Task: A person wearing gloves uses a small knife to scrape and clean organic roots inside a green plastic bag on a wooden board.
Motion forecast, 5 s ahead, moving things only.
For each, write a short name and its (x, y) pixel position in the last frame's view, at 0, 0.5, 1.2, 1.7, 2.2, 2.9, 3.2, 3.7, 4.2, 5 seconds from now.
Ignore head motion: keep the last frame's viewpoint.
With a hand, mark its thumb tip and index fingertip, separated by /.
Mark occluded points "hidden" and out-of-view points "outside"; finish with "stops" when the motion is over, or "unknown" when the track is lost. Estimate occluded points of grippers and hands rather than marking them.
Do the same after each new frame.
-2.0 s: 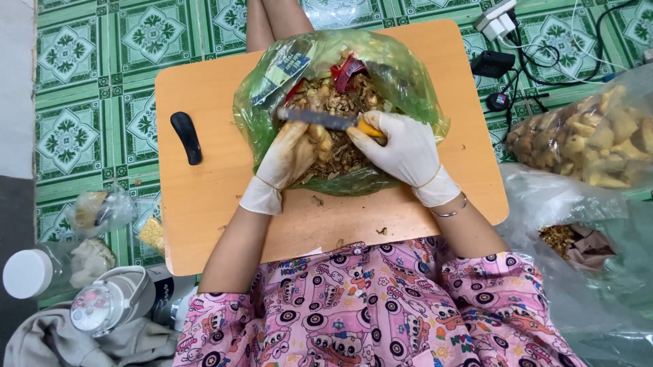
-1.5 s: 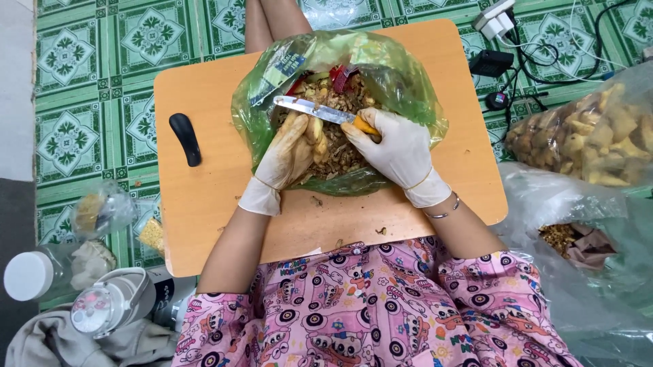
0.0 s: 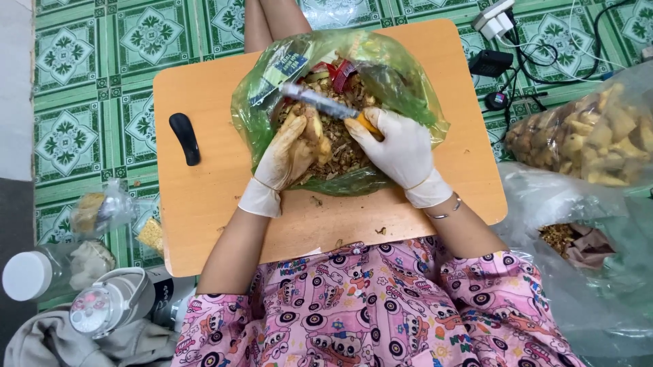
small knife with orange handle: (333, 108) (329, 115) (348, 105) (346, 120) (337, 133) (343, 125) (343, 127) (343, 125) (342, 130) (343, 135)
piece of ginger root: (317, 133) (316, 135) (319, 129) (324, 133) (322, 124) (318, 119) (319, 120) (320, 120) (320, 124) (319, 129)
left hand: (299, 118)/(316, 122) (297, 118)/(305, 129) (298, 118)/(318, 111) (292, 114)/(317, 114) (309, 120)/(310, 119) (324, 136)/(321, 101) (323, 134)/(320, 105) (327, 133)/(327, 103) (326, 138)/(326, 110) (322, 130)/(330, 117)
right hand: (349, 125)/(372, 137) (346, 128)/(368, 136) (359, 122)/(372, 126) (367, 123)/(380, 124) (356, 118)/(383, 127) (365, 105)/(391, 124) (365, 108)/(393, 125) (367, 105)/(392, 123) (365, 108)/(392, 126) (367, 113)/(392, 128)

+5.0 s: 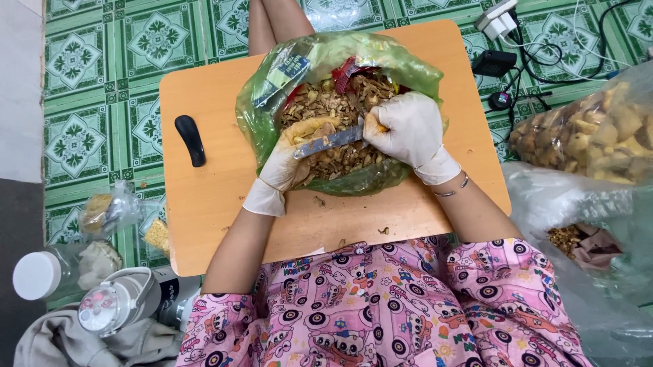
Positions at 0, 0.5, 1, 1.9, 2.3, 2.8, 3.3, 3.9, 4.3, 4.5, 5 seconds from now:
small knife with orange handle: (344, 137) (343, 134) (346, 146) (345, 148) (348, 136) (353, 139) (357, 131) (350, 150) stops
piece of ginger root: (320, 131) (321, 138) (320, 139) (321, 145) (333, 145) (325, 132) (324, 130) (331, 123) (330, 122) (332, 126) (336, 128)
left hand: (323, 132)/(331, 120) (336, 151)/(340, 129) (331, 145)/(336, 129) (332, 157)/(345, 138) (338, 155)/(340, 132) (334, 145)/(330, 119) (339, 151)/(327, 107) (325, 125)/(330, 120) (327, 128)/(326, 96) (321, 119)/(330, 94) (332, 136)/(340, 112)
right hand: (367, 114)/(392, 129) (367, 111)/(390, 128) (368, 119)/(393, 133) (368, 124)/(391, 133) (376, 116)/(390, 127) (376, 112)/(398, 124) (380, 110)/(402, 123) (372, 121)/(394, 131) stops

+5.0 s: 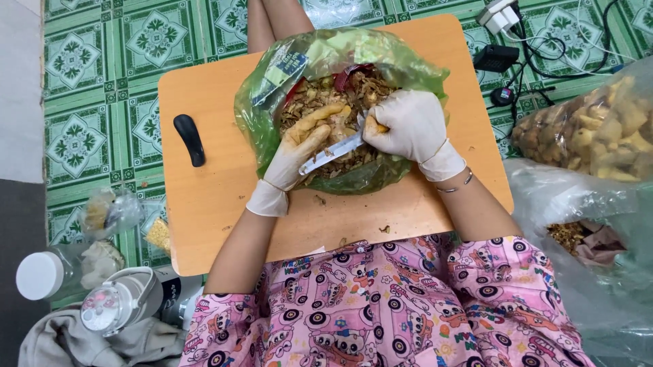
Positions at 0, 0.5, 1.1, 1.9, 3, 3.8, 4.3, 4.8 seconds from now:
small knife with orange handle: (345, 146) (351, 145) (349, 146) (350, 146) (335, 129) (336, 134) (329, 130) (342, 126)
left hand: (330, 134)/(338, 110) (322, 125)/(330, 107) (327, 129)/(337, 108) (326, 133)/(337, 113) (324, 135)/(327, 99) (331, 146)/(323, 104) (327, 139)/(320, 104) (331, 129)/(325, 100)
right hand: (369, 118)/(391, 126) (370, 119)/(395, 128) (369, 120)/(396, 129) (368, 122)/(397, 130) (367, 115)/(386, 132) (357, 115)/(387, 130) (353, 116)/(384, 131) (365, 139)/(376, 125)

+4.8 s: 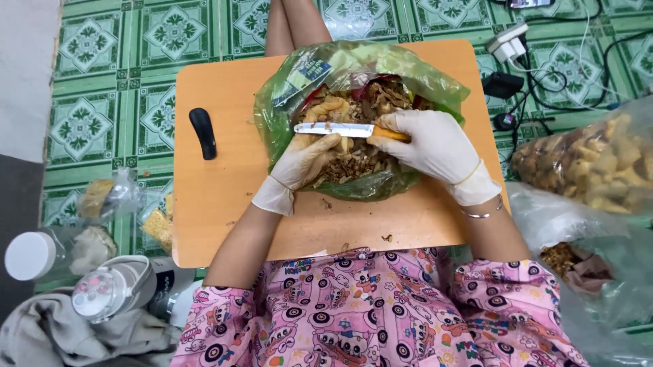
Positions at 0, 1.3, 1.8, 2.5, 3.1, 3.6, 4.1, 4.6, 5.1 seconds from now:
small knife with orange handle: (352, 131) (347, 124) (349, 127) (346, 126) (343, 129) (346, 126) (361, 111) (368, 111) (360, 161)
left hand: (341, 134)/(335, 104) (337, 130)/(331, 109) (338, 135)/(332, 111) (334, 129)/(327, 108) (339, 129)/(335, 118) (332, 129)/(329, 122) (331, 126)/(332, 105) (333, 132)/(329, 100) (336, 132)/(338, 107)
right hand: (374, 145)/(385, 132) (370, 140)/(384, 146) (371, 144)/(389, 146) (366, 144)/(385, 152) (366, 145)/(384, 155) (369, 141)/(390, 151) (376, 128)/(395, 136) (391, 124)/(399, 127) (377, 138)/(407, 151)

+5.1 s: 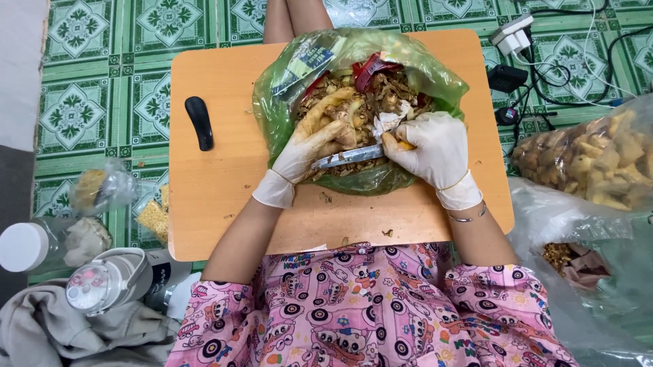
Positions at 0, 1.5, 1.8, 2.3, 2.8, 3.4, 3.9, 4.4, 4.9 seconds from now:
small knife with orange handle: (363, 154) (352, 146) (356, 156) (354, 156) (354, 154) (352, 150) (353, 147) (351, 149) (355, 138)
piece of ginger root: (347, 124) (340, 129) (337, 129) (334, 130) (336, 129) (336, 128) (337, 126) (335, 127) (344, 134)
left hand: (340, 123)/(343, 97) (319, 108)/(346, 105) (309, 101)/(340, 90) (314, 99)/(339, 101) (319, 101)/(344, 103) (316, 103)/(342, 104) (314, 106)/(341, 105) (313, 106)/(340, 108) (322, 104)/(356, 109)

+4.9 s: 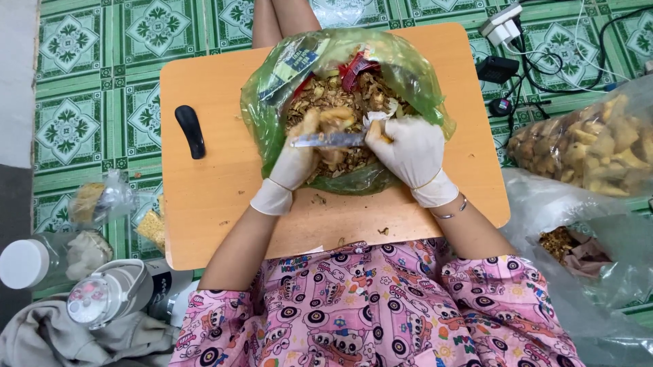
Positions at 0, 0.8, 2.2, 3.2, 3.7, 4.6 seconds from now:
left hand: (309, 107)/(343, 110) (304, 110)/(334, 111) (310, 131)/(312, 107) (302, 107)/(333, 104) (301, 113)/(330, 114) (300, 109)/(333, 104)

